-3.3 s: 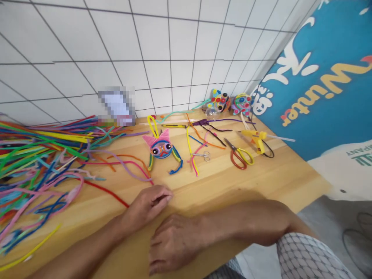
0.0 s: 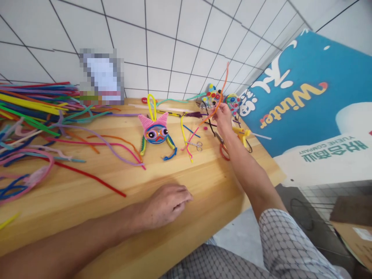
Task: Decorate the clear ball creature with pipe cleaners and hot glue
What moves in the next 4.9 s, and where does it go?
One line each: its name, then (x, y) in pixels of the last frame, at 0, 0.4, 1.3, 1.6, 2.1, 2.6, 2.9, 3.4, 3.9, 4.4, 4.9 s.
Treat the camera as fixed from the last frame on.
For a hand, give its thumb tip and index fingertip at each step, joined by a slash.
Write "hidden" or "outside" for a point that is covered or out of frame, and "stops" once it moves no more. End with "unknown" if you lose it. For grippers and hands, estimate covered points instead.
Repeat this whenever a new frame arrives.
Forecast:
orange pipe cleaner: (216, 109) (213, 114) (208, 120) stops
short pink pipe cleaner: (187, 149) (187, 149) (183, 167) (184, 165) (187, 164) (189, 163) (190, 162) (187, 163) (181, 156) (156, 124) (161, 127)
left hand: (183, 199)/(191, 204) (183, 199)/(192, 204) (182, 178)/(178, 183) (183, 177)/(179, 180) (184, 174)/(181, 178) (185, 167)/(184, 174) (187, 172)/(185, 178) (184, 164)/(181, 175) (178, 154)/(169, 168) (136, 126)/(137, 136) (145, 139)/(150, 132)
right hand: (213, 105)/(214, 107) (220, 111)/(221, 113) (181, 156)/(184, 154) (183, 156)/(185, 157) (185, 156)/(189, 156) (188, 162)/(185, 158) (192, 159)/(191, 158) (188, 165)/(184, 166) (185, 157)/(183, 159) (170, 122)/(169, 127) (168, 124)/(167, 128)

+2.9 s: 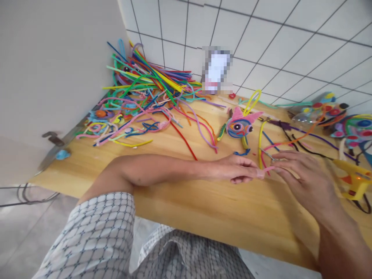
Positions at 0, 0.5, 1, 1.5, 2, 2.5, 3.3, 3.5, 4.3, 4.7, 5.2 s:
short pink pipe cleaner: (266, 170) (261, 168) (261, 159) (243, 119) (244, 124) (241, 124) (240, 124) (241, 124) (240, 124) (246, 122) (254, 156)
left hand: (273, 176)/(259, 180) (266, 167)/(253, 176) (270, 154)/(249, 162) (232, 115)/(227, 123) (230, 129)/(236, 124) (229, 131)/(239, 123) (229, 132)/(239, 123) (229, 132)/(239, 123) (229, 133)/(238, 124) (237, 132)/(242, 122) (262, 161)/(251, 163)
right hand: (271, 167)/(270, 167) (265, 170)/(261, 169) (270, 161)/(267, 162) (264, 121)/(260, 126) (257, 123)/(254, 126) (254, 124)/(250, 126) (254, 126)/(247, 126) (254, 126)/(248, 126) (255, 125)/(248, 126) (267, 123)/(260, 126) (272, 157)/(259, 158)

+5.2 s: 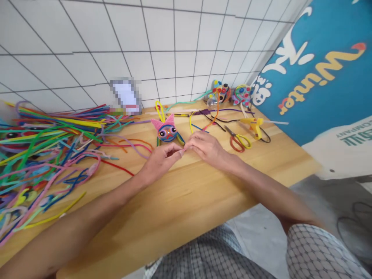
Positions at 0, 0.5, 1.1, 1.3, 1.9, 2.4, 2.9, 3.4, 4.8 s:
short pink pipe cleaner: (185, 149) (200, 153) (197, 147) (195, 145) (192, 142) (197, 148) (195, 154) (194, 157) (192, 147)
scissors with red and yellow handles: (235, 138) (235, 138) (236, 138) (244, 133) (215, 160) (207, 163) (207, 161) (235, 138) (236, 139)
left hand: (184, 153)/(182, 157) (198, 159)/(194, 162) (196, 156)/(193, 160) (194, 153)/(192, 158) (190, 147)/(187, 154) (195, 154)/(195, 158) (197, 155)/(195, 160) (196, 155)/(195, 159) (191, 151)/(190, 150)
right hand: (189, 145)/(185, 150) (207, 150)/(205, 147) (236, 141)/(237, 134) (240, 134)/(239, 127) (211, 168)/(202, 160) (196, 171)/(193, 160) (196, 168)/(201, 170) (237, 142)/(239, 131) (194, 145)/(194, 147)

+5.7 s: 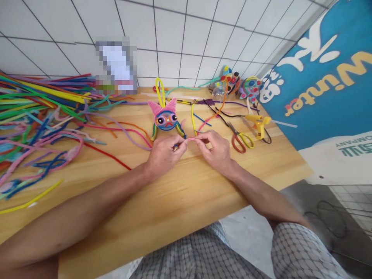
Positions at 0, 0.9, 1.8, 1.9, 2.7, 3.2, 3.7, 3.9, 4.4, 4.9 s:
short pink pipe cleaner: (191, 139) (193, 136) (162, 111) (164, 111) (168, 115) (168, 114) (164, 112) stops
ball creature with pink ears: (166, 120) (166, 120) (166, 120) (166, 120) (166, 120) (166, 120) (159, 113) stops
left hand: (187, 141)/(184, 148) (197, 152)/(191, 146) (150, 103)/(149, 107) (151, 105)/(147, 106) (161, 114)/(161, 115) (161, 115)/(161, 115) (163, 115)/(161, 109) (163, 116)/(163, 118) (160, 114)/(161, 120) (163, 114)/(163, 117)
right hand: (195, 140)/(195, 140) (197, 137)/(198, 141) (178, 110)/(179, 115) (176, 109)/(177, 114) (176, 113)/(173, 116) (175, 113)/(174, 115) (169, 112)/(170, 116) (168, 113)/(169, 118) (166, 115)/(161, 116) (166, 114)/(165, 113)

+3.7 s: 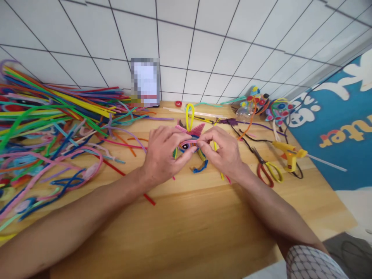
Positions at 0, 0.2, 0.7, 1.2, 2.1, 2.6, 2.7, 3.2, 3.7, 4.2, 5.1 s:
left hand: (192, 144)/(191, 139) (191, 145)/(191, 147) (189, 143)/(188, 149) (191, 143)/(190, 145) (191, 143)/(192, 144) (189, 143)/(193, 143) (188, 143)/(193, 144) (183, 137)/(179, 139) (182, 137)/(179, 129) (184, 138)/(184, 137) (184, 139)/(182, 142)
right hand: (199, 141)/(200, 147) (198, 143)/(199, 150) (196, 145)/(191, 147) (195, 144)/(194, 142) (198, 142)/(195, 144) (199, 141)/(194, 144) (200, 140)/(195, 144) (199, 136)/(201, 140) (199, 136)/(199, 140) (201, 139)/(194, 140) (204, 141)/(192, 140)

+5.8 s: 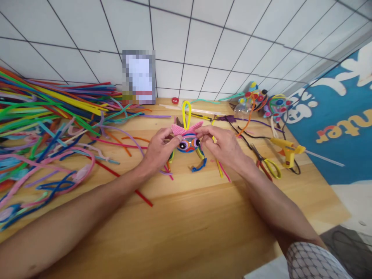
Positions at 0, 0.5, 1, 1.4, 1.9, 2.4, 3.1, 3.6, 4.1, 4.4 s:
short pink pipe cleaner: (188, 136) (189, 138) (190, 137) (190, 137) (190, 138) (190, 140) (193, 138) (191, 138) (197, 138) (226, 158)
left hand: (181, 137)/(177, 142) (181, 137)/(181, 138) (181, 138)/(177, 143) (181, 137)/(181, 139) (183, 139)/(183, 137) (183, 140)/(182, 141) stops
right hand: (207, 138)/(193, 135) (204, 139)/(190, 138) (205, 140)/(193, 136) (204, 140)/(192, 137) (197, 138)/(195, 140) (196, 137)/(196, 141) (202, 133)/(195, 133) (197, 137)/(194, 137) (205, 136)/(204, 140) (234, 165)/(232, 165)

